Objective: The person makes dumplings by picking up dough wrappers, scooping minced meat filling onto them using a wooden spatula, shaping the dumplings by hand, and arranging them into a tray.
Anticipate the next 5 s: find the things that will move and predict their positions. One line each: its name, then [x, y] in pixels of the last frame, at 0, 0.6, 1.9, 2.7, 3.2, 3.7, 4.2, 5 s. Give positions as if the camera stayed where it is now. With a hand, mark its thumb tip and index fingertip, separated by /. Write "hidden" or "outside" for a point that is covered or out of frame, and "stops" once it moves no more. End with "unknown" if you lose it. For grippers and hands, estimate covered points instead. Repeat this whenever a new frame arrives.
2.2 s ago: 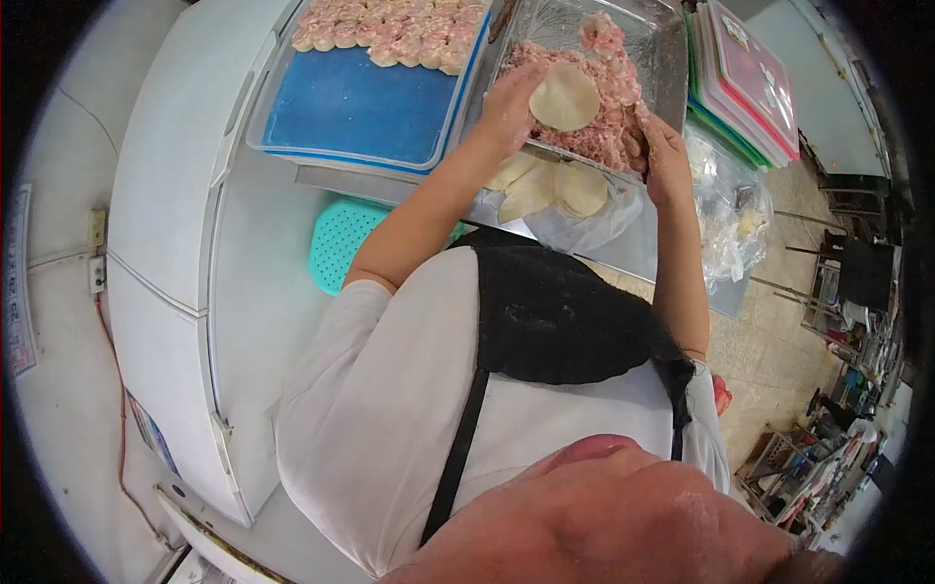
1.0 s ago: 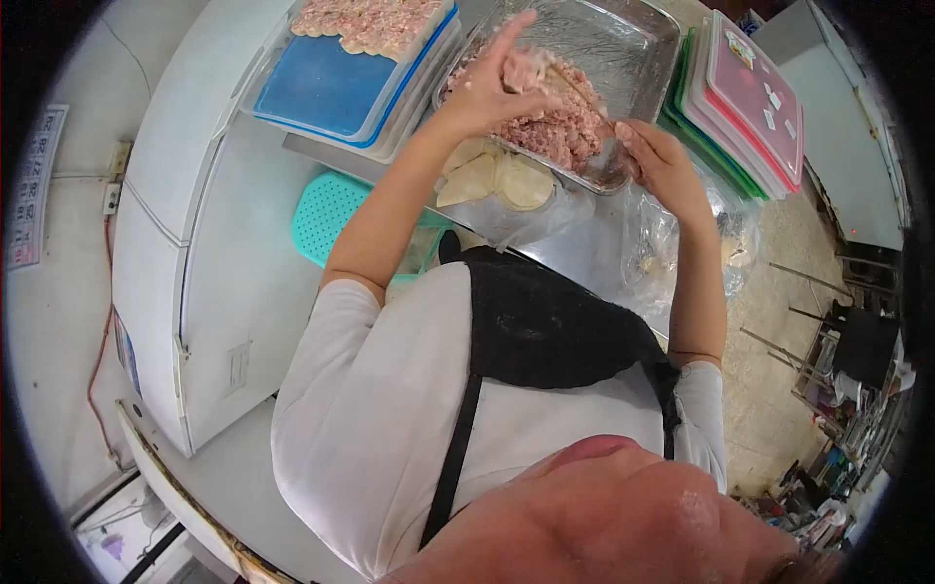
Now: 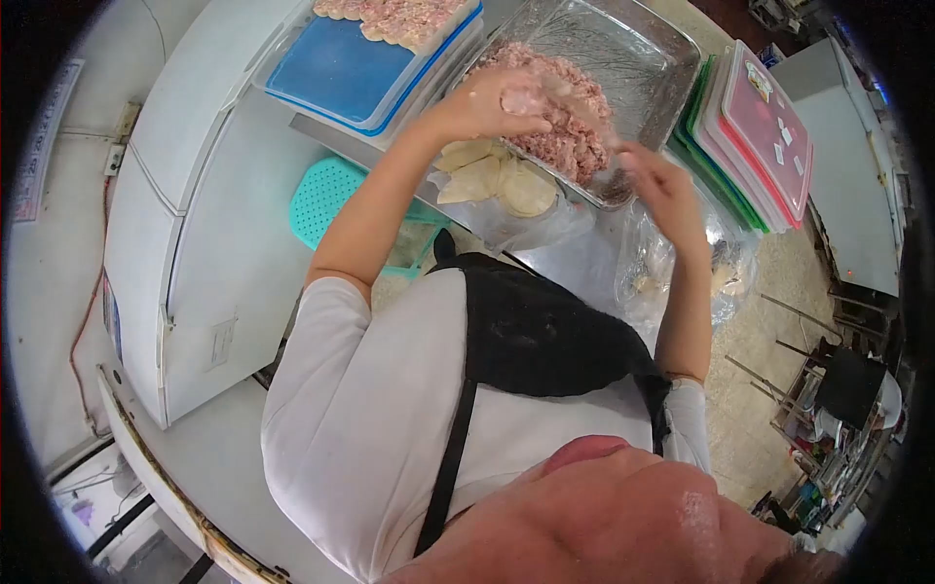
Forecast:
wooden spatula: [593, 128] [544, 97] [577, 170] [589, 169] [625, 174] stops
dough wrapper made into a dumpling: [523, 101] [492, 87] [362, 26] stops
bunch of round dough wrappers: [526, 191] [526, 191] [526, 191] [537, 198] [533, 196] [514, 183] [515, 175] [514, 122]
left hand: [534, 128]/[539, 84] [476, 109]/[486, 63] [349, 46]/[349, 11] [538, 211]/[545, 190] [532, 214]/[547, 193] [492, 190]/[506, 168] [492, 168]/[505, 148] [446, 57]/[530, 74]
right hand: [626, 163]/[616, 146] [562, 138]/[567, 119] [585, 207]/[593, 203] [588, 178]/[601, 180] [569, 185]/[557, 159] [528, 200]/[540, 185] [528, 192]/[547, 174] [518, 136]/[509, 110]

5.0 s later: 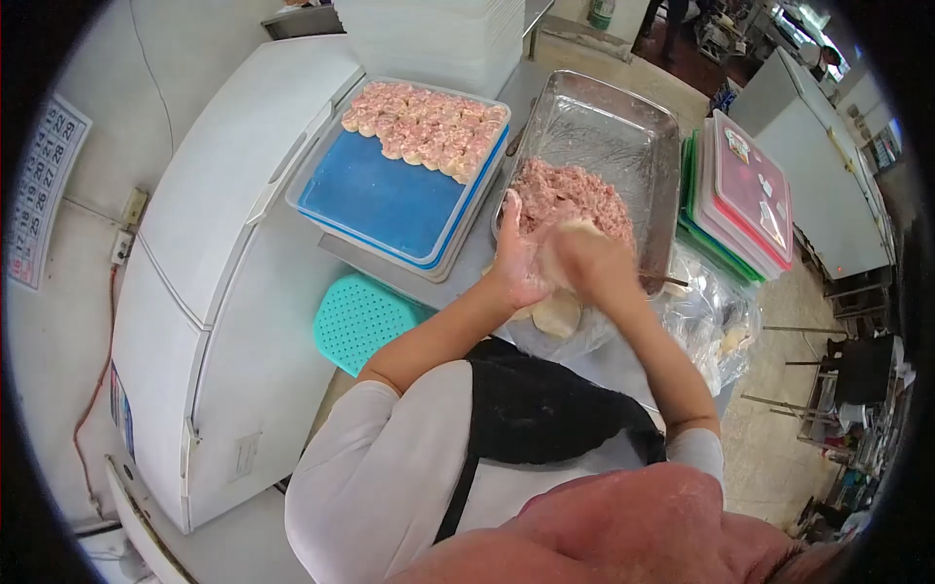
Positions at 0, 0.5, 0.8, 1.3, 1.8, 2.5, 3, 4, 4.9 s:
wooden spatula: [652, 276] [652, 276] [652, 276] [652, 276] [652, 276] [652, 276] [652, 276] [640, 253] [616, 273]
bunch of round dough wrappers: [567, 253] [565, 241] [538, 253] [499, 286] [538, 301] [531, 295] [527, 295] [543, 301] [543, 301]
left hand: [507, 195]/[577, 205] [508, 193]/[583, 206] [497, 200]/[573, 212] [490, 229]/[504, 216] [510, 273]/[510, 260] [496, 302]/[501, 282] [502, 262]/[499, 254] [535, 284]/[529, 273] [537, 275]/[539, 270]
right hand: [571, 265]/[560, 241] [568, 234]/[565, 209] [549, 251]/[538, 224] [596, 253]/[597, 239] [570, 314]/[571, 306] [568, 305]/[563, 282] [548, 294]/[541, 271] [656, 264]/[661, 264] [618, 275]/[627, 274]

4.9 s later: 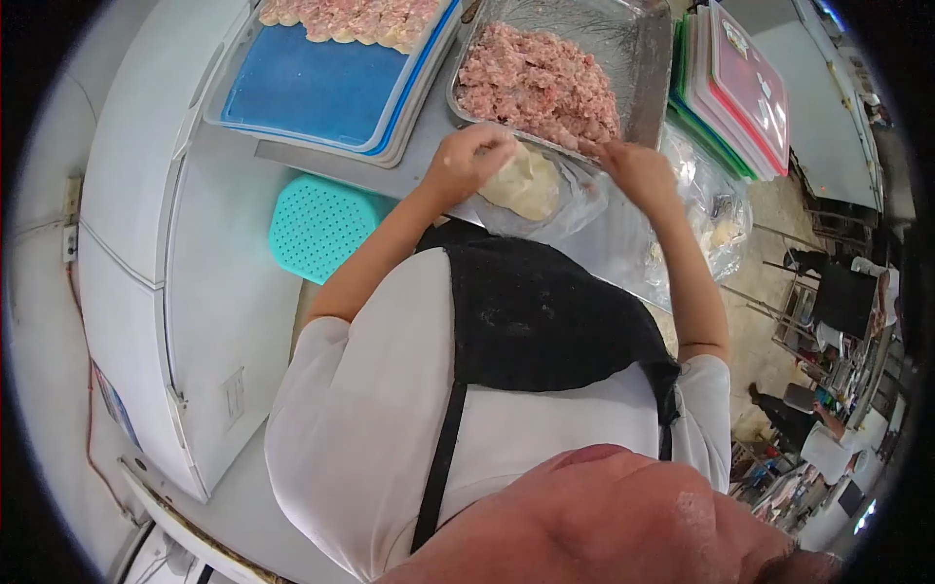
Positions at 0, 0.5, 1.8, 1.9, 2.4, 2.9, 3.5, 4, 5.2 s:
wooden spatula: [599, 149] [597, 90] [641, 165] [632, 153] [663, 126] [503, 118] [469, 128] [553, 165] [635, 174]
dough wrapper made into a dumpling: [507, 153] [549, 76] [552, 116] [549, 115] [533, 90] [478, 69] [282, 45] [304, 28] [298, 32]
left hand: [506, 150]/[509, 144] [514, 38]/[547, 42] [578, 152]/[593, 99] [580, 149]/[579, 97] [572, 121]/[562, 71] [493, 106]/[494, 61] [282, 67]/[279, 42] [304, 29]/outside [520, 191]/[519, 169]
right hand: [603, 151]/[612, 150] [612, 115]/[603, 108] [638, 161]/[626, 137] [635, 148]/[625, 125] [666, 137]/[660, 125] [589, 131]/[580, 103] [540, 150]/[545, 134] [592, 221]/[591, 207] [625, 167]/[631, 168]

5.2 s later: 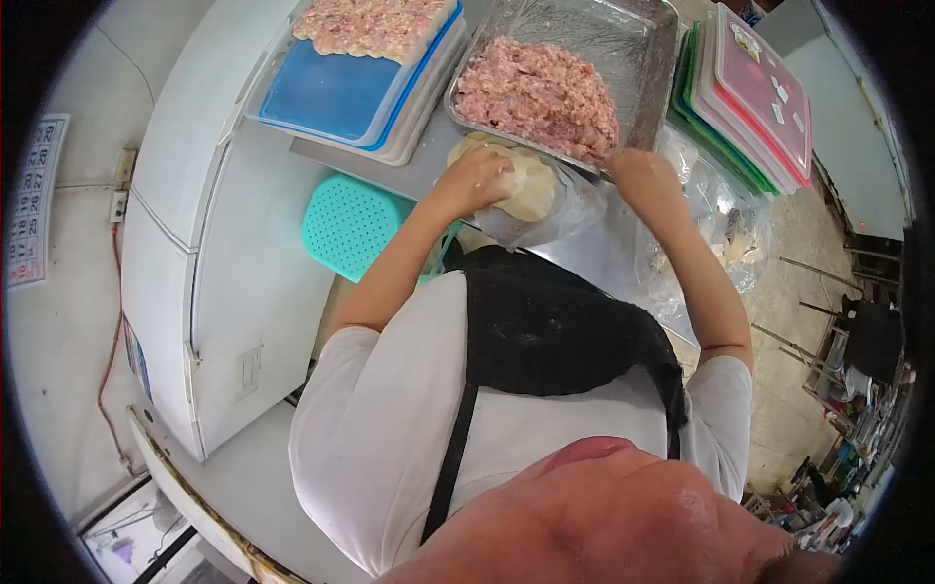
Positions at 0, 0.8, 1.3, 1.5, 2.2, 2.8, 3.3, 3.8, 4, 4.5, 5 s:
wooden spatula: [602, 162] [582, 157] [605, 141] [588, 153] [608, 100] [558, 109] [614, 96] [586, 121] [560, 113] [528, 123] [453, 89]
dough wrapper made into a dumpling: [514, 181] [526, 171] [489, 142] [487, 113] [498, 85] [508, 80] [515, 64] [521, 96] [512, 92] [480, 98] [370, 93]
left hand: [508, 189]/[508, 169] [537, 164]/[536, 161] [481, 112]/[484, 111] [465, 84]/[484, 85] [472, 59]/[503, 58] [446, 42]/[514, 41] [528, 73]/[516, 32] [547, 132]/[539, 95] [535, 116]/[516, 88] [498, 134]/[507, 80] [379, 119]/[388, 84]
right hand: [615, 167]/[623, 169] [600, 161]/[603, 168] [619, 139]/[629, 153] [592, 161]/[606, 167] [614, 116]/[606, 122] [589, 141]/[584, 122] [637, 121]/[625, 112] [615, 138]/[606, 114] [603, 145]/[593, 122] [577, 152]/[570, 132] [489, 119]/[489, 98]

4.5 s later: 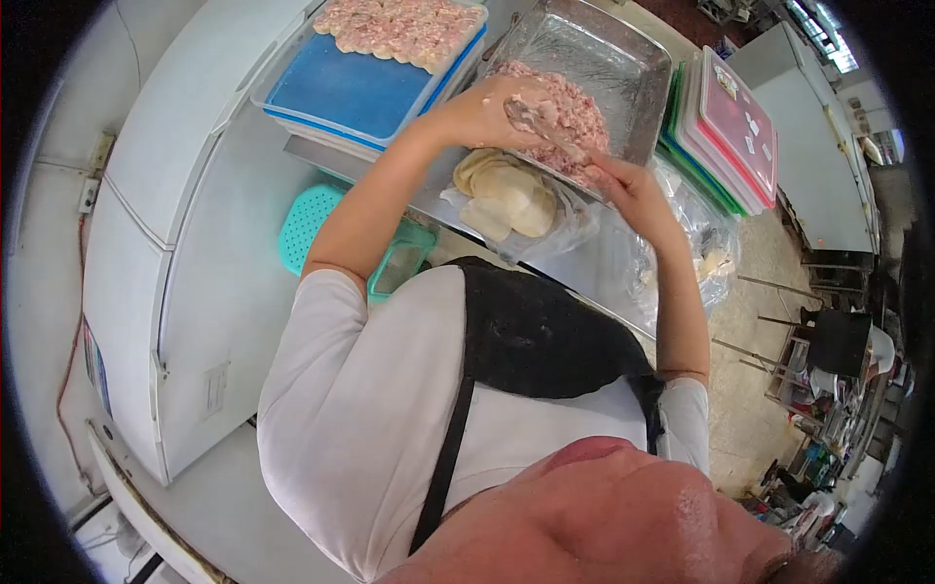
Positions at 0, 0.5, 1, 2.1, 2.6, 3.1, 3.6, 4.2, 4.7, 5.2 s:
wooden spatula: [561, 142] [512, 100] [559, 158] [602, 182] [639, 191] [610, 182] [604, 187] [608, 177] [600, 167] [600, 112]
dough wrapper made into a dumpling: [523, 114] [420, 92] [327, 55] [324, 39] stops
dough wrapper made into a dumpling: hidden hidden hidden hidden hidden hidden hidden [552, 202] [551, 160] [548, 92]
left hand: [540, 148]/[549, 101] [429, 117]/[438, 86] [325, 69]/[321, 48] [308, 45]/[321, 18] [383, 62]/[385, 34] [509, 215]/[509, 202] [510, 163]/[505, 155] [554, 209]/[562, 206] [537, 158]/[551, 144] [519, 60]/[554, 66]
right hand: [604, 171]/[596, 153] [548, 132]/[545, 114] [565, 190]/[570, 180] [601, 219]/[594, 209] [645, 222]/[630, 218] [623, 188]/[634, 193] [618, 190]/[628, 196] [619, 178]/[624, 189] [603, 167]/[620, 177] [609, 132]/[596, 134]

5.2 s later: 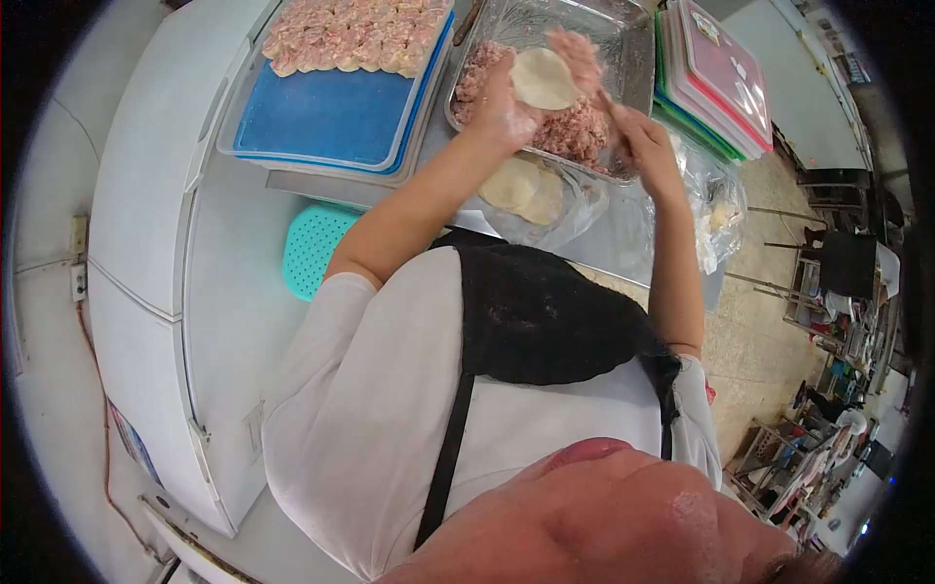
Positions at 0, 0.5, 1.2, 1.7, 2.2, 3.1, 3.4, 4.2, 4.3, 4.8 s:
wooden spatula: [600, 92] [572, 103] [632, 125] [589, 123] [595, 140] [551, 136] [580, 164] [636, 175] [608, 162] [607, 164]
dough wrapper made into a dumpling: [542, 79] [525, 73] [576, 92] [524, 102] [555, 120] [255, 86] [254, 68] [264, 65] stops
left hand: [505, 49]/[542, 49] [471, 39]/[525, 44] [599, 120]/[600, 63] [556, 120]/[530, 90] [582, 151]/[581, 107] [263, 102]/[253, 75] [256, 79]/[243, 52] [358, 96]/[354, 66] [448, 143]/[452, 124] [527, 196]/[525, 185]
right hand: [614, 114]/[599, 115] [611, 133]/[608, 119] [658, 144]/[642, 135] [623, 140]/[615, 121] [639, 161]/[627, 147] [563, 160]/[563, 145] [587, 208]/[578, 198] [660, 172]/[678, 179] [622, 164]/[631, 166] [624, 167]/[629, 169]

